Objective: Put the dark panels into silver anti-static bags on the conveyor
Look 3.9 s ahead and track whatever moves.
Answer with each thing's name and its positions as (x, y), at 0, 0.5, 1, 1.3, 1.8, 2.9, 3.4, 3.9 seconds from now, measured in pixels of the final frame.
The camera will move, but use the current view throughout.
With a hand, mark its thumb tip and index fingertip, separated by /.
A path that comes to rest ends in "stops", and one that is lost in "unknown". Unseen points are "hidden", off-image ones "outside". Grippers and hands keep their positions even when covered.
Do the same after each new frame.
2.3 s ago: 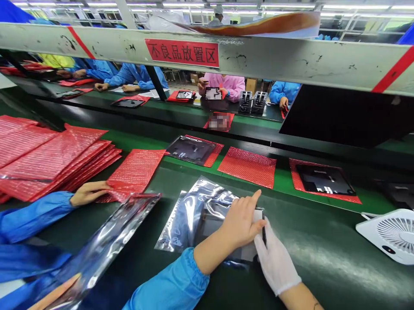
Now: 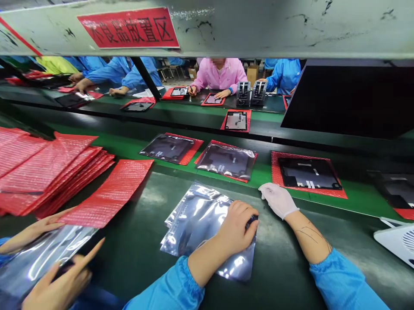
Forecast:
dark tablet panel: (309, 173) (309, 173) (309, 173) (309, 173) (309, 173) (271, 171) (263, 185) (245, 215)
silver anti-static bag: (210, 232) (210, 232) (210, 232) (210, 232) (210, 232) (210, 232) (210, 224) (208, 227)
left hand: (257, 221)/(259, 217) (253, 221)/(260, 219) (254, 218)/(258, 221) (247, 214)/(253, 209) (250, 209)/(253, 209) (248, 199)/(252, 197) (222, 180)/(227, 175) (222, 180)/(229, 176)
right hand: (262, 189)/(260, 193) (262, 189)/(259, 193) (262, 190)/(260, 193) (260, 187)/(258, 190) (317, 174)/(313, 172) (291, 175)/(293, 182) unknown

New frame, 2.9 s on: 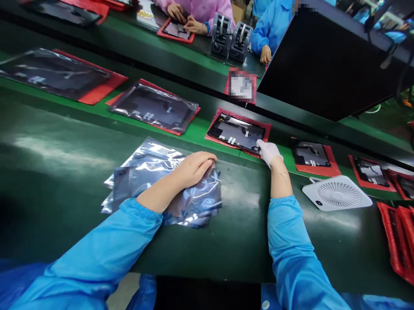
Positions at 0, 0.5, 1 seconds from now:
dark tablet panel: (237, 132) (213, 138) hidden
left hand: (210, 160)/(216, 160) (182, 138)/(190, 135) (181, 138)/(191, 136)

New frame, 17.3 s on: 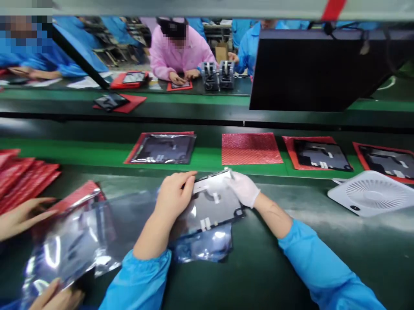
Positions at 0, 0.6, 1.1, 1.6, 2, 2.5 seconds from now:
dark tablet panel: (204, 205) (211, 182) (216, 165) (225, 152) (219, 153) (219, 153)
silver anti-static bag: (146, 222) (125, 244) (216, 165) (225, 152) (219, 153) (219, 153)
left hand: (193, 176)/(197, 173) (211, 222)/(217, 180) (235, 220)/(237, 212) (228, 199)/(227, 191) (228, 195)/(229, 195) (229, 195)/(229, 192)

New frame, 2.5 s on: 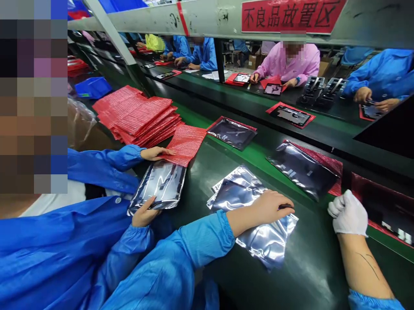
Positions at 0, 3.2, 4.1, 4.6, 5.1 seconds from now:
dark tablet panel: (385, 211) (385, 211) (385, 211) (332, 180) (350, 180)
silver anti-static bag: (251, 215) (251, 215) (251, 215) (253, 210) (254, 205)
left hand: (294, 212)/(293, 209) (289, 211)/(292, 208) (290, 207)/(287, 205) (287, 214)/(283, 209) (276, 190)/(275, 188)
right hand: (345, 187)/(346, 206) (318, 196)/(314, 196) unknown

